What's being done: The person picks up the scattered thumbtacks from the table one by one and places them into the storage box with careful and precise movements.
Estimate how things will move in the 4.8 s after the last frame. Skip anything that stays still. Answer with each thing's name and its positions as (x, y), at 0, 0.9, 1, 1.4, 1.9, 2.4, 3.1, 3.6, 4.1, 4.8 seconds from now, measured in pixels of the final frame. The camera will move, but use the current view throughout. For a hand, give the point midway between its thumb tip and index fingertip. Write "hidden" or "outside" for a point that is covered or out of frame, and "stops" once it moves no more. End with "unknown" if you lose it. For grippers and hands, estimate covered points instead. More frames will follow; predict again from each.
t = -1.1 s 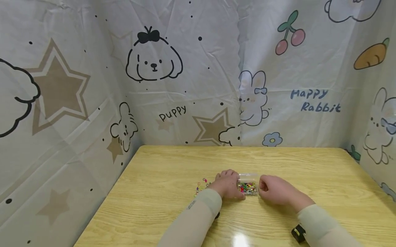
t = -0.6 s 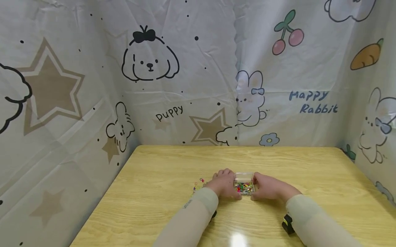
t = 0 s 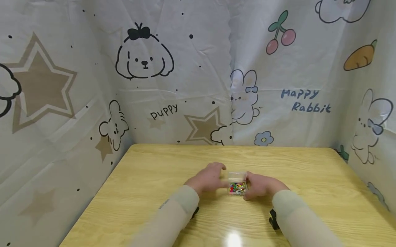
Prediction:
small colored thumbtack: hidden (198, 182) (198, 182) (205, 179) (236, 184) hidden hidden hidden hidden hidden
left hand: (221, 176) (192, 176) (192, 176) (200, 178) (228, 185) (237, 187) (217, 177) (190, 175) (193, 174) (223, 185)

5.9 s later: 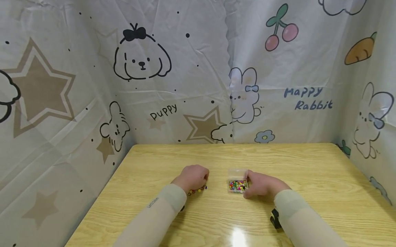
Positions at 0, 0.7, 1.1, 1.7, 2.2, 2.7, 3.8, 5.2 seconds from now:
small colored thumbtack: (205, 180) (216, 180) (237, 184) hidden hidden hidden hidden hidden
small colored thumbtack: hidden hidden hidden hidden (202, 183) (200, 183) (237, 183) hidden
left hand: (200, 177) (210, 179) (225, 186) (220, 182) (198, 179) (194, 181) (227, 184) (203, 184)

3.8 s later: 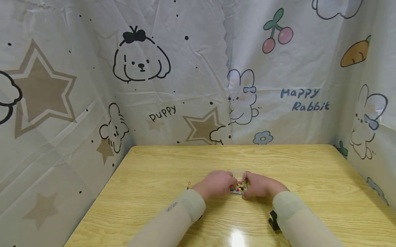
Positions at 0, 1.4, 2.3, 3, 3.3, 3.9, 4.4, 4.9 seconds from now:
small dark thumbtack: hidden (207, 187) (235, 184) hidden hidden hidden hidden hidden
small colored thumbtack: hidden hidden hidden hidden (200, 189) (201, 187) (205, 182) (230, 184)
left hand: (225, 185) (201, 185) (224, 184) (222, 184) (204, 178) (197, 185) (202, 181) (221, 184)

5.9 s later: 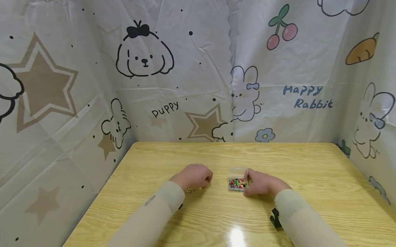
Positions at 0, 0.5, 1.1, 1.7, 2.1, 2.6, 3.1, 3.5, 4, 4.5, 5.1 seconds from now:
small colored thumbtack: hidden (208, 181) (229, 181) hidden hidden hidden hidden hidden hidden hidden hidden
small colored thumbtack: hidden hidden hidden (191, 180) (193, 180) (194, 179) (196, 179) (212, 177) (235, 181) hidden hidden
left hand: (204, 180) (202, 180) (222, 180) (227, 183) (214, 174) (190, 172) (191, 175) (205, 176) (226, 181) (225, 180) (204, 180)

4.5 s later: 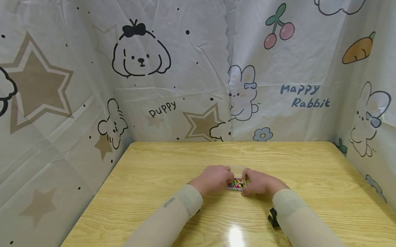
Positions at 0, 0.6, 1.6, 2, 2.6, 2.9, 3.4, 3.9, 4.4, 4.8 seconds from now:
small yellow thumbtack: (200, 187) (200, 187) (227, 182) (233, 182) hidden hidden hidden hidden hidden hidden
small yellow thumbtack: hidden hidden hidden hidden hidden (197, 189) (198, 187) (211, 181) (232, 181) hidden
left hand: (222, 179) (202, 180) (218, 180) (225, 182) (205, 181) (196, 181) (192, 184) (205, 180) (223, 180) (223, 180)

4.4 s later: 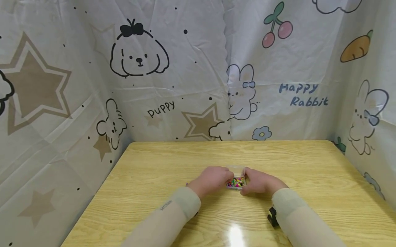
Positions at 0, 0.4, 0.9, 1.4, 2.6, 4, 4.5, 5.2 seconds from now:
small colored thumbtack: hidden hidden hidden (203, 184) (232, 181) hidden hidden hidden
small colored thumbtack: hidden hidden hidden hidden hidden (210, 181) (231, 181) hidden
left hand: (222, 179) (222, 179) (205, 180) (197, 183) (223, 179) (204, 179) (223, 179) (219, 177)

